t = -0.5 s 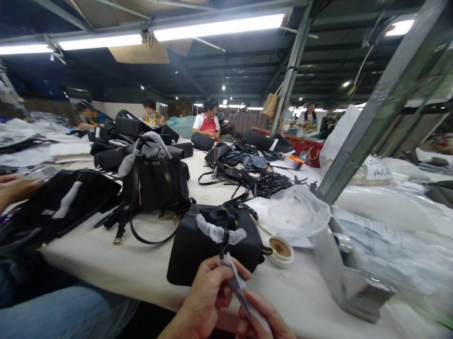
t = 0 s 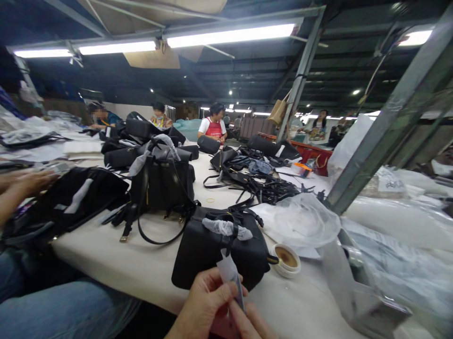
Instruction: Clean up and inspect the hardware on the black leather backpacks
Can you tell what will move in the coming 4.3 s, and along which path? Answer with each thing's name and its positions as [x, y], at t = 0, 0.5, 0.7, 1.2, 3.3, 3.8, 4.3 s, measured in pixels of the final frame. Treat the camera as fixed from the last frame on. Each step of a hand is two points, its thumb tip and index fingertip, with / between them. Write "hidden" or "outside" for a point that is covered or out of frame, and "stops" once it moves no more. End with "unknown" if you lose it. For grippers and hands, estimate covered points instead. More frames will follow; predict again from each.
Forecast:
long translucent protective sleeve: [231, 280] [216, 293] [209, 292] [206, 288] hidden hidden [214, 264]
left hand: [242, 289]/[241, 283] [220, 297]/[226, 311] [214, 293]/[211, 319] [204, 285]/[203, 293] unknown

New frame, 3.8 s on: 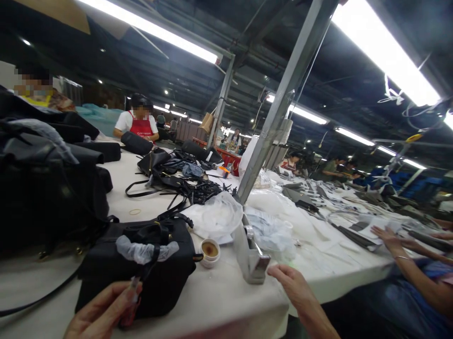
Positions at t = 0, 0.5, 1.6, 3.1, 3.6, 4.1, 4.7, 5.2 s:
black leather backpack: hidden [133, 272] [135, 272] [135, 272] [126, 284] [104, 272] [81, 285] [107, 274]
long translucent protective sleeve: hidden [122, 303] [113, 318] [108, 323] [114, 326] hidden hidden hidden

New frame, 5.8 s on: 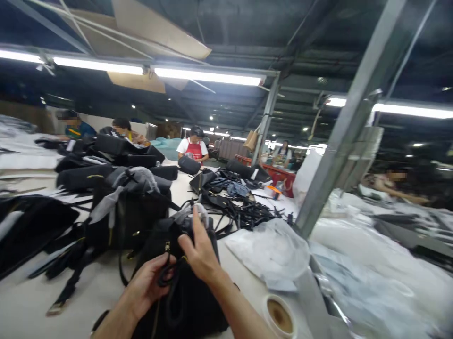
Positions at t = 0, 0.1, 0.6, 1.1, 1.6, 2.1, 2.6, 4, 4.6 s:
black leather backpack: [180, 282] [183, 282] [189, 268] [187, 268] [186, 271] [186, 271] hidden [177, 281] [177, 283]
small translucent protective sleeve: hidden hidden hidden hidden hidden hidden [209, 266] [168, 268] [167, 267]
right hand: [183, 240]/[194, 213] [174, 257]/[183, 227] [168, 308]/[184, 268] [278, 334]/[274, 320] [271, 250]/[275, 249] [281, 243]/[283, 247] [210, 263]/[212, 262] [170, 258]/[174, 265] [174, 266]/[172, 266]

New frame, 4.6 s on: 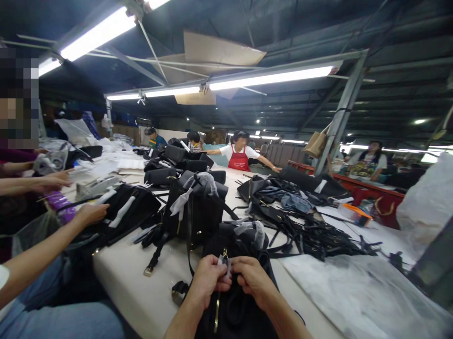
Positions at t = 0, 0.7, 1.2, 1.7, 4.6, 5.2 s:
right hand: [232, 269]/[229, 268] [224, 264]/[227, 270] [224, 260]/[227, 269] [224, 260]/[226, 271] unknown

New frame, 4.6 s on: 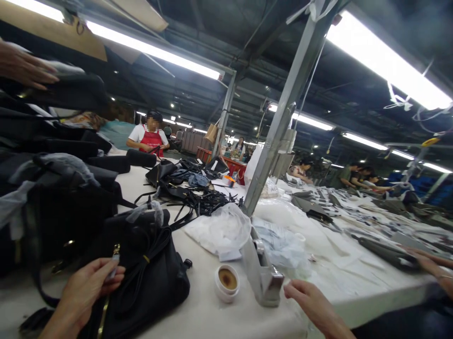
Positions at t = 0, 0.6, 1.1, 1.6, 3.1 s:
black leather backpack: [131, 281] [122, 289] [116, 283] [121, 280] [117, 278]
left hand: [121, 259]/[119, 264] [117, 258]/[111, 272] [108, 267]/[104, 262] [110, 259]/[109, 264] [109, 263]/[115, 257]
right hand: [284, 285]/[292, 300] [118, 273]/[125, 278] [116, 264]/[117, 267] [118, 264]/[120, 267] [113, 262]/[118, 264]

